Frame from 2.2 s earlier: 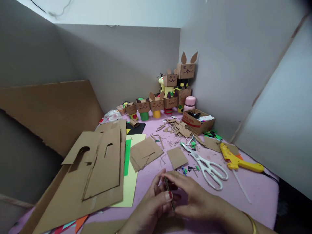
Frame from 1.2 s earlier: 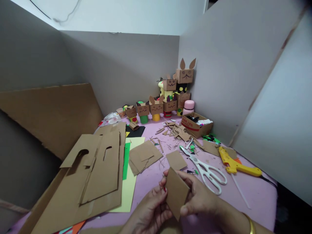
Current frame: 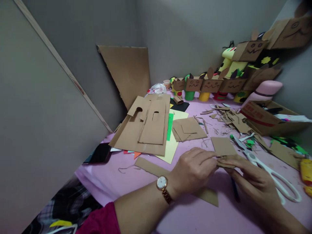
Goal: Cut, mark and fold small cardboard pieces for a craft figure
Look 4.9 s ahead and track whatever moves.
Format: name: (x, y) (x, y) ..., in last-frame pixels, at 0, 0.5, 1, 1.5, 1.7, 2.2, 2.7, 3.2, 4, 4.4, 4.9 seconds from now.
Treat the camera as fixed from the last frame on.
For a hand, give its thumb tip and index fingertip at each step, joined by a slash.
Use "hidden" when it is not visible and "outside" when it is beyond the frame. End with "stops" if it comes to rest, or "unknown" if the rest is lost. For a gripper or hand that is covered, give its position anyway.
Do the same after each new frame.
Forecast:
white-handled scissors: (261, 166) (261, 166) (261, 166) (261, 166) (261, 166) (256, 162) (278, 163) (260, 187) (267, 188) (270, 188) (271, 172)
small cardboard square: (223, 163) (228, 168) (224, 165) (216, 164) (216, 161) (204, 147) (207, 152) (216, 160) (217, 162) (220, 164) (211, 157)
left hand: (216, 167)/(223, 167) (220, 175)/(226, 174) (216, 171)/(224, 165) (219, 160)/(215, 162) (219, 159)/(215, 160) (207, 142)/(201, 140) (207, 146)/(205, 144) (214, 154)/(214, 154) (217, 155)/(216, 157) (221, 159)/(219, 160) (212, 152)/(211, 151)
right hand: (228, 170)/(220, 166) (229, 172)/(222, 166) (224, 167)/(217, 163) (222, 161)/(219, 165) (219, 159)/(218, 164) (266, 174)/(260, 164) (264, 171)/(257, 155) (262, 211)/(240, 176) (260, 208)/(241, 176) (260, 205)/(239, 179) (258, 178)/(246, 159)

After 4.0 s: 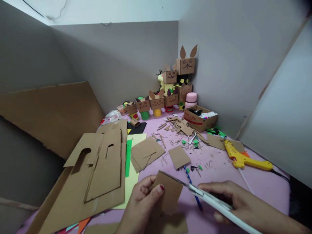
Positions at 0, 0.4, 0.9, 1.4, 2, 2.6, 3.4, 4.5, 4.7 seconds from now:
white-handled scissors: (209, 198) (208, 198) (208, 176) (203, 161) (212, 166) stops
small cardboard square: (168, 192) (170, 194) (164, 188) (157, 178) (152, 173) (154, 170) (156, 170) (165, 178) (167, 176)
small cardboard square: hidden hidden hidden hidden (166, 174) (171, 168) (176, 165) (168, 177) hidden
left hand: (165, 185)/(168, 185) (168, 189)/(171, 188) (162, 182)/(164, 179) (156, 172)/(154, 167) (153, 170)/(154, 166) (152, 169)/(150, 163) (153, 169)/(151, 161) (162, 176)/(163, 166) (166, 177)/(168, 166)
right hand: (213, 222)/(194, 192) (210, 221)/(193, 196) (205, 186)/(195, 168) (205, 170)/(199, 165) (172, 166)/(177, 177) (178, 161)/(179, 170) (180, 155)/(182, 162) (172, 168)/(176, 172) (175, 170)/(173, 162)

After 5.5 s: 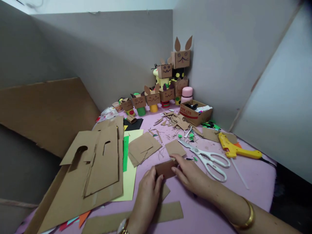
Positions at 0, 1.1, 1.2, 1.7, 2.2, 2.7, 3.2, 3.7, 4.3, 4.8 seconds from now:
small cardboard square: (166, 170) (165, 170) (165, 171) (164, 174) (168, 173) (167, 176) (163, 170) (158, 180) (159, 178) (156, 178)
left hand: (163, 175)/(165, 174) (163, 174)/(167, 172) (163, 173)/(166, 172) (163, 174)/(166, 170) (171, 183)/(158, 160) (169, 186)/(164, 163) (140, 168)/(142, 156) (141, 170)/(152, 173) (146, 166)/(150, 161) (163, 172)/(166, 169)
right hand: (175, 169)/(169, 159) (177, 173)/(171, 173) (176, 174)/(170, 173) (172, 182)/(165, 179) (171, 165)/(175, 172) (167, 172)/(172, 177) (169, 164)/(173, 168) (163, 178)/(163, 182) (164, 174)/(164, 177) (163, 176)/(161, 176)

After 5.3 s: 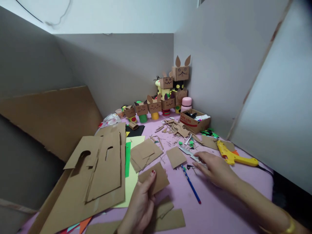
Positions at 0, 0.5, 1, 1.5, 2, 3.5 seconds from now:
white-handled scissors: (196, 159) (201, 163) (217, 165) outside hidden hidden
small cardboard square: (154, 179) (149, 179) (145, 181) outside hidden hidden
left hand: (157, 173)/(155, 168) (150, 171)/(149, 168) (149, 175)/(150, 170) outside unknown
right hand: (194, 164)/(193, 162) (211, 170)/(203, 163) (219, 171)/(215, 161) outside unknown

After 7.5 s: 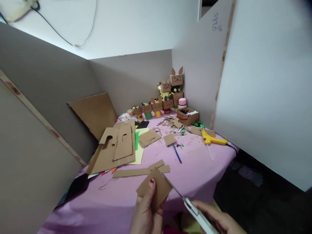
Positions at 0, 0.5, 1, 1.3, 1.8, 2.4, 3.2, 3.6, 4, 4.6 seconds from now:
white-handled scissors: hidden hidden hidden (191, 146) (184, 138) stops
small cardboard square: (155, 189) (155, 188) (162, 185) (154, 158) (152, 144) (152, 145) (150, 148) (152, 148) (156, 150) (155, 148)
small cardboard square: (170, 140) (170, 140) (170, 140) (170, 140) (170, 140) (167, 140) (161, 148) (159, 152) (158, 151) (157, 149)
left hand: (154, 181)/(149, 172) (155, 181)/(150, 174) (163, 178)/(158, 173) (156, 155)/(154, 152) (155, 141)/(156, 140) (156, 143)/(157, 143) (152, 146)/(155, 146) (157, 145)/(161, 145) (159, 150)/(161, 148) (157, 147)/(156, 146)

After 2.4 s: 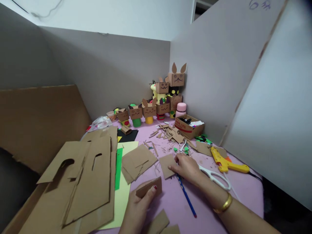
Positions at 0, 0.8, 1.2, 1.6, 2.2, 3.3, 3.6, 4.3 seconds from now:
small cardboard square: (150, 189) (145, 192) (150, 194) (156, 193) (154, 189) (156, 193) (155, 193) (154, 190)
small cardboard square: (168, 166) (164, 190) (162, 200) (158, 194) (156, 191) (156, 195) (156, 195) (155, 191)
left hand: (158, 185)/(158, 180) (149, 187)/(154, 185) (160, 189)/(164, 184) (162, 196)/(164, 189) (158, 190)/(157, 187) (147, 185)/(156, 188) (160, 193)/(160, 190) (154, 195)/(158, 190)
right hand: (171, 164)/(175, 163) (168, 177)/(163, 179) (161, 185)/(160, 185) (166, 194)/(156, 184) (165, 192)/(163, 191) (164, 182)/(161, 192) (165, 180)/(165, 195) (165, 179)/(166, 184)

